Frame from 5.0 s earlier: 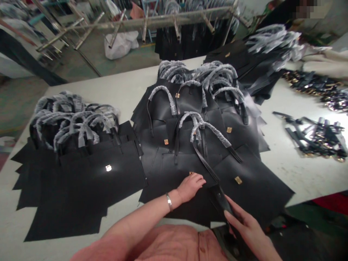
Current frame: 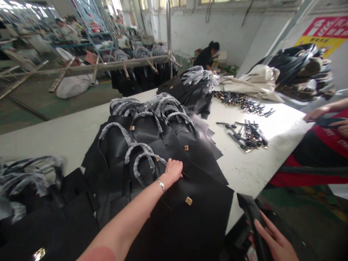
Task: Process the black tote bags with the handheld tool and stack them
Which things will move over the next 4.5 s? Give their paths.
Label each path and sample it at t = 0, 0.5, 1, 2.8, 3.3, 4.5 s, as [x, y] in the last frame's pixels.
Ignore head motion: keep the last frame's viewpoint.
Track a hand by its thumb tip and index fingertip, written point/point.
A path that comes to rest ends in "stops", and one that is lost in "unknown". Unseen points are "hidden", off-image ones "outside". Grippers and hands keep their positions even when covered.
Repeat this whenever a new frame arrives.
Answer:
black handheld vacuum nozzle with hose: [254, 223] [246, 227] [237, 232] hidden [208, 212] [245, 234]
black tote bag panel with gold clasp: [184, 216] [254, 203] [194, 209] [195, 210] [196, 213] [196, 209]
left hand: [182, 176]/[181, 169] [203, 192]/[201, 194] [183, 222]/[188, 218] [192, 223]/[193, 208] [169, 203]/[169, 192] [166, 200]/[165, 195]

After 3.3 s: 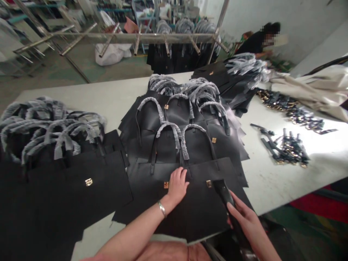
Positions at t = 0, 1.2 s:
black handheld vacuum nozzle with hose: [228, 203] [260, 234]
right hand: [227, 203]/[228, 192] [258, 225]/[266, 220]

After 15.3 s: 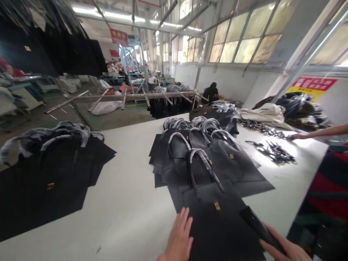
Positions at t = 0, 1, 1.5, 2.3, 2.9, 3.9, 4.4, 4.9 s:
black handheld vacuum nozzle with hose: [262, 231] [250, 201] [234, 190] [235, 186] [255, 194] [314, 249] [318, 254] [305, 244]
black tote bag panel with gold clasp: [220, 225] [236, 241] [228, 231] [226, 230] [232, 234] [225, 216] stops
left hand: [187, 239]/[193, 218] [251, 246]/[241, 221] [240, 224]/[234, 212] [239, 221]/[236, 210] [239, 221]/[237, 210] [231, 201]/[232, 197] [265, 214]/[262, 216] [265, 213]/[261, 215]
right hand: [264, 238]/[258, 224] [244, 200]/[239, 199] [229, 185]/[227, 185] [230, 182]/[229, 181] [246, 189]/[244, 191] [309, 243]/[305, 242] [316, 251]/[309, 247] unknown

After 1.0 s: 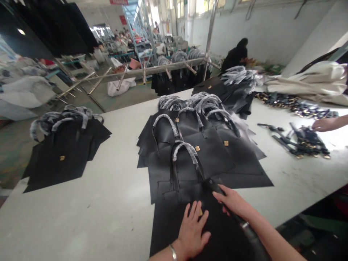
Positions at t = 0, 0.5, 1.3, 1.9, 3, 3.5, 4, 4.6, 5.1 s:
black handheld vacuum nozzle with hose: [223, 197] [211, 182] [212, 179] [232, 191] outside outside [274, 255] [261, 239] [260, 239]
black tote bag panel with gold clasp: [196, 228] [192, 218] [190, 216] [194, 221] [194, 204] [195, 204] stops
left hand: [209, 236]/[208, 212] [206, 215]/[206, 202] [205, 213]/[207, 201] [205, 212]/[208, 201] [205, 192]/[210, 187] [243, 212]/[240, 212] [243, 210]/[239, 211] [227, 217]/[231, 211] [229, 217]/[233, 211]
right hand: [215, 195]/[213, 192] [206, 177]/[207, 175] [207, 174]/[209, 172] [222, 185]/[224, 185] [274, 259]/[279, 252] outside/[283, 258] unknown

